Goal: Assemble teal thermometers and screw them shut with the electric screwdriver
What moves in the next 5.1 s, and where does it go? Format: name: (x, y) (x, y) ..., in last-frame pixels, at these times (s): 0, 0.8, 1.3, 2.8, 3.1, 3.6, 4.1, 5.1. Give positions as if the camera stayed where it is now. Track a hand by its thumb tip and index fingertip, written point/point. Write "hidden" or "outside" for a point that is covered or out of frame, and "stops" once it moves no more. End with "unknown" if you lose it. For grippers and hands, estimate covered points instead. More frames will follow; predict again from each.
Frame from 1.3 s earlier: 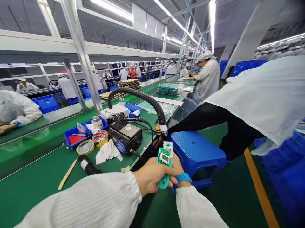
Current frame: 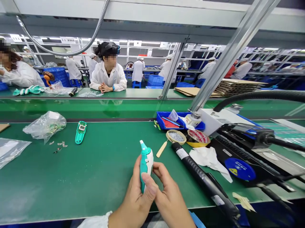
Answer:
teal thermometer body with circuit board: (144, 167) (140, 143) (133, 145) (135, 143) (134, 146) (133, 148) (133, 149) (130, 137)
white thermometer front cover: (150, 165) (142, 146) (132, 147) (133, 144) (132, 148) (131, 150) (131, 150) (133, 137)
left hand: (152, 181)/(142, 156) (150, 158)/(145, 148) (139, 141)/(139, 147) unknown
right hand: (145, 173)/(144, 165) (150, 118)/(141, 124) (142, 124)/(133, 126) (138, 130)/(131, 129) (138, 132)/(130, 129) (137, 133)/(129, 129) (138, 134)/(130, 129) (139, 126)/(130, 129)

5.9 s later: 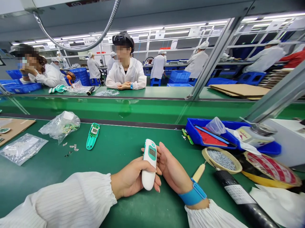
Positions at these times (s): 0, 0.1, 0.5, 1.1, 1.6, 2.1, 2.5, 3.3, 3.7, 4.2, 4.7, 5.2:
teal thermometer body with circuit board: (149, 164) (148, 163) (149, 163) (152, 162) (153, 162) (152, 162) (146, 158) (146, 151) (161, 151) (144, 136) (138, 131) (130, 137)
white thermometer front cover: (150, 165) (149, 164) (149, 165) (155, 165) (155, 164) (155, 165) (148, 160) (151, 162) (169, 155) (148, 129) (146, 137) (153, 144)
left hand: (154, 169)/(160, 169) (154, 168)/(159, 169) (157, 174)/(159, 163) (157, 180)/(159, 153) (157, 180)/(159, 153) (158, 181)/(158, 155) (145, 146)/(154, 156) (139, 138)/(145, 142) (159, 170)/(153, 163) (157, 152)/(147, 147) (153, 151)/(147, 136) (140, 161)/(145, 143)
right hand: (159, 141)/(145, 148) (158, 141)/(145, 148) (155, 143)/(145, 148) (155, 146)/(150, 147) (156, 146)/(150, 147) (155, 147)/(149, 147) (159, 145)/(154, 136) (145, 160)/(141, 147) (173, 141)/(167, 132) (156, 117)/(142, 122) (150, 116)/(150, 121) (145, 146)/(150, 139)

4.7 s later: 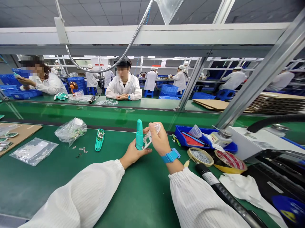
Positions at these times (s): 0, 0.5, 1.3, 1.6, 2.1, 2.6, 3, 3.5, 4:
teal thermometer body with circuit board: (140, 135) (134, 140) (147, 150) (148, 149) (148, 150) (143, 145) (139, 141) stops
white thermometer front cover: (150, 136) (152, 145) (160, 144) stops
left hand: (152, 150)/(146, 139) (143, 157)/(146, 145) (146, 162)/(149, 162) (144, 161)/(144, 159) (144, 164)/(145, 162) (143, 159)/(143, 155) (140, 153)/(140, 148) stops
right hand: (151, 123)/(150, 127) (145, 147)/(148, 143) (148, 139)/(143, 139) (149, 140)/(145, 140) (149, 140)/(145, 141) (149, 141)/(144, 142) (140, 153)/(137, 149) (141, 153)/(137, 150) (141, 154)/(139, 151)

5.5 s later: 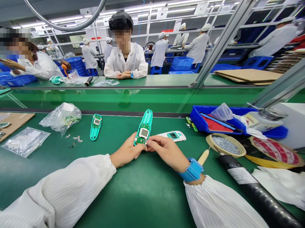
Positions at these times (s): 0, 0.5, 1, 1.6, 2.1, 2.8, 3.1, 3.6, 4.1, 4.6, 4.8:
beige-handled tweezers: (203, 157) (203, 157) (203, 157) (203, 157) (203, 157) (211, 181) (202, 177) (175, 151) (174, 153) (173, 155) (172, 157)
left hand: (145, 145)/(145, 141) (145, 145)/(144, 141) (145, 147)/(144, 143) (146, 142)/(145, 141) (145, 142)/(145, 139) (146, 147)/(146, 147) (146, 151)/(147, 146) (147, 153)/(146, 144) (148, 153)/(146, 145) (151, 153)/(146, 144) (151, 153)/(146, 145)
right hand: (146, 141)/(143, 143) (146, 140)/(145, 147) (145, 141)/(146, 150) (147, 139)/(145, 147) (183, 149)/(176, 142) (208, 188)/(201, 175) (184, 176)/(184, 179) (159, 144)/(158, 144) (159, 147)/(156, 146) (156, 150)/(152, 148) (155, 151)/(151, 148)

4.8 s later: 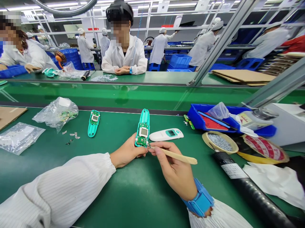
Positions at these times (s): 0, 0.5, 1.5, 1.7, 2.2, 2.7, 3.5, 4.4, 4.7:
teal thermometer body with circuit board: (143, 129) (143, 130) (145, 133) (150, 138) (145, 144) (146, 144) (146, 145) (144, 137) (140, 143)
beige-handled tweezers: (173, 155) (171, 157) (197, 174) (198, 170) (212, 168) stops
left hand: (151, 150)/(146, 142) (149, 150)/(146, 142) (151, 157)/(149, 145) (151, 164)/(146, 149) (137, 157)/(140, 141) (141, 154)/(148, 140) (141, 155)/(149, 139) (150, 136)/(149, 131) (138, 137)/(149, 132)
right hand: (156, 149)/(152, 146) (154, 150)/(150, 147) (183, 163)/(176, 158) (212, 162)/(195, 152) (151, 147)/(150, 140) (154, 145)/(152, 140) (154, 146)/(151, 140) (142, 147)/(146, 128) (174, 129)/(170, 123)

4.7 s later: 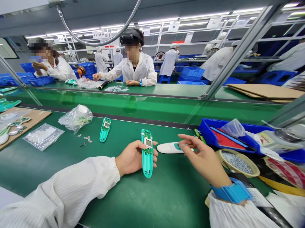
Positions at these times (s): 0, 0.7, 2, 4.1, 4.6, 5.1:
teal thermometer body with circuit board: (147, 153) (147, 155) (146, 163) hidden outside (186, 213)
white thermometer front cover: (174, 148) (178, 166) (193, 166) hidden hidden outside
left hand: (146, 146)/(157, 143) (152, 160)/(155, 144) (147, 166)/(163, 153) unknown
right hand: (181, 143)/(178, 136) (171, 154)/(173, 158) (193, 162)/(191, 151) unknown

